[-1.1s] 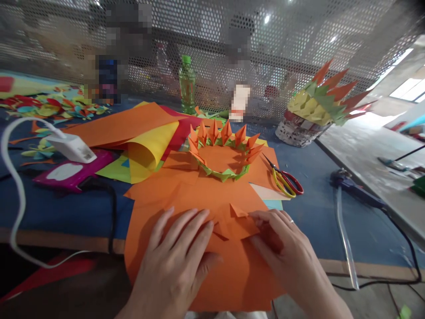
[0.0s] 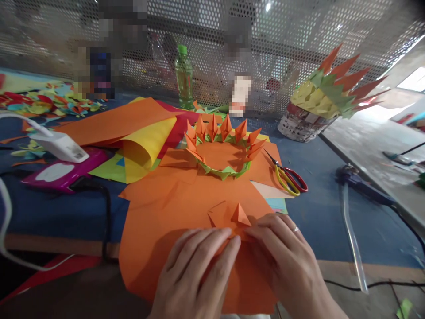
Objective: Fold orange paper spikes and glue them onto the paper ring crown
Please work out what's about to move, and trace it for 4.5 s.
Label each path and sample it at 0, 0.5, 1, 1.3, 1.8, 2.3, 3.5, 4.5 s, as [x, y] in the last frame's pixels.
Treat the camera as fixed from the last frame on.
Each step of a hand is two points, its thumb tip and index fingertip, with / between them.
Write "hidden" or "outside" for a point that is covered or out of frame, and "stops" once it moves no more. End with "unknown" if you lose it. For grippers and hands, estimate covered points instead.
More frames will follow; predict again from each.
small folded orange paper piece: [230, 220] [227, 233] [229, 228] [231, 225] [230, 224] [230, 224] [227, 227] [227, 227]
left hand: [214, 261]/[236, 244] [210, 250]/[230, 245] [221, 247]/[231, 248] [224, 241]/[233, 241] [225, 239]/[233, 243] [225, 239]/[234, 244] [212, 232]/[214, 209] [215, 243]/[219, 240]
right hand: [259, 238]/[248, 236] [247, 251]/[239, 240] [254, 257]/[242, 246] [254, 255]/[242, 246] [252, 253]/[243, 246] [256, 252]/[242, 248] [252, 254]/[240, 247] [257, 255]/[240, 246]

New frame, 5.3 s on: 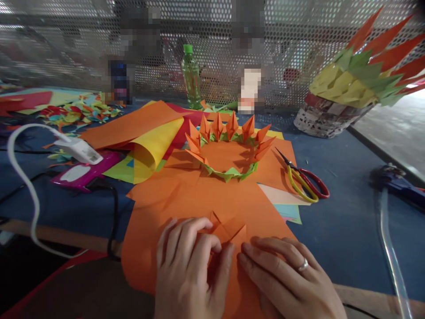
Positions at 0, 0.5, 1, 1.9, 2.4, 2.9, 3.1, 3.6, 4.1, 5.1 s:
small folded orange paper piece: [228, 234] [228, 231] [228, 232] [225, 235] [226, 243] [225, 247] [225, 246] [226, 245] [225, 238] [224, 235]
left hand: [219, 245]/[218, 255] [216, 246]/[221, 255] [217, 243]/[220, 257] [205, 244]/[210, 228] [207, 253]/[218, 225] [216, 266]/[223, 231] [220, 278]/[221, 234] [213, 273]/[217, 247] [207, 264]/[218, 245] [193, 266]/[210, 256]
right hand: [259, 268]/[242, 257] [259, 265]/[242, 257] [258, 268]/[240, 258] [257, 272]/[241, 258] [262, 275]/[243, 260] [248, 273]/[231, 260] [249, 274]/[233, 262] [240, 270]/[238, 262] [259, 258]/[247, 247] [236, 262]/[229, 262]

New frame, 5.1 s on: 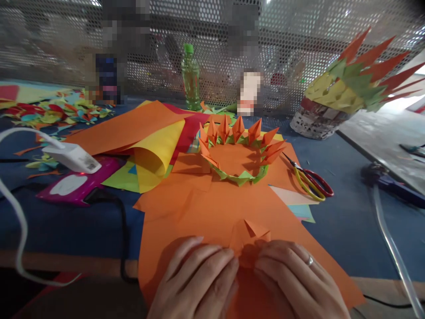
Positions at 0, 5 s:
right hand: [267, 268]/[257, 269] [266, 245]/[262, 230]

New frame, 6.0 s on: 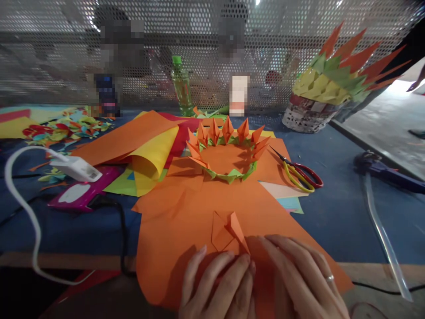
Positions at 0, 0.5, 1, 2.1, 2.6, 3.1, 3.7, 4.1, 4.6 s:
small folded orange paper piece: [235, 232] [231, 229] [236, 226] [242, 231] stops
right hand: [276, 269]/[260, 242] [265, 263]/[250, 250] [266, 260]/[252, 252] [275, 264]/[258, 259] [273, 266]/[259, 259] [275, 266]/[261, 256] [275, 268]/[261, 261] [270, 268]/[259, 263] [277, 269]/[263, 266]

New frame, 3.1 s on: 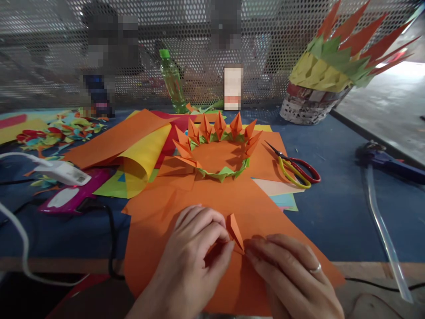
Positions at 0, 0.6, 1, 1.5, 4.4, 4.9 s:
small folded orange paper piece: [234, 232] [234, 233] [234, 232] [235, 233] [226, 227] [231, 235]
left hand: [224, 234]/[226, 249] [227, 234]/[224, 248] [229, 234]/[225, 248] [228, 234]/[226, 245] [241, 274]/[249, 237] [236, 258]/[227, 212]
right hand: [265, 267]/[250, 257] [264, 270]/[250, 262] [259, 270]/[248, 264] [266, 270]/[252, 268] unknown

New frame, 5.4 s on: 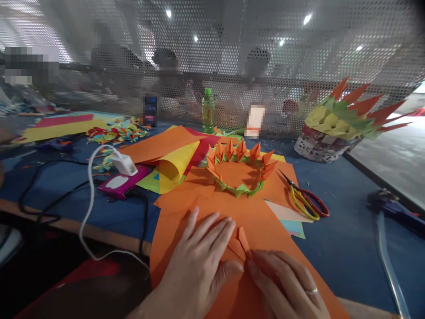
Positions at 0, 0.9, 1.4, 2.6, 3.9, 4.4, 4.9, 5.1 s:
small folded orange paper piece: [240, 244] [234, 246] [235, 241] [238, 246] [252, 254] [250, 251] [251, 247] [252, 247]
left hand: [239, 269]/[236, 224] [214, 254]/[233, 240] [212, 263]/[232, 249] [234, 258]/[246, 259] [234, 259]/[247, 262] [235, 256]/[243, 262] [238, 253]/[244, 257] [239, 253]/[245, 256]

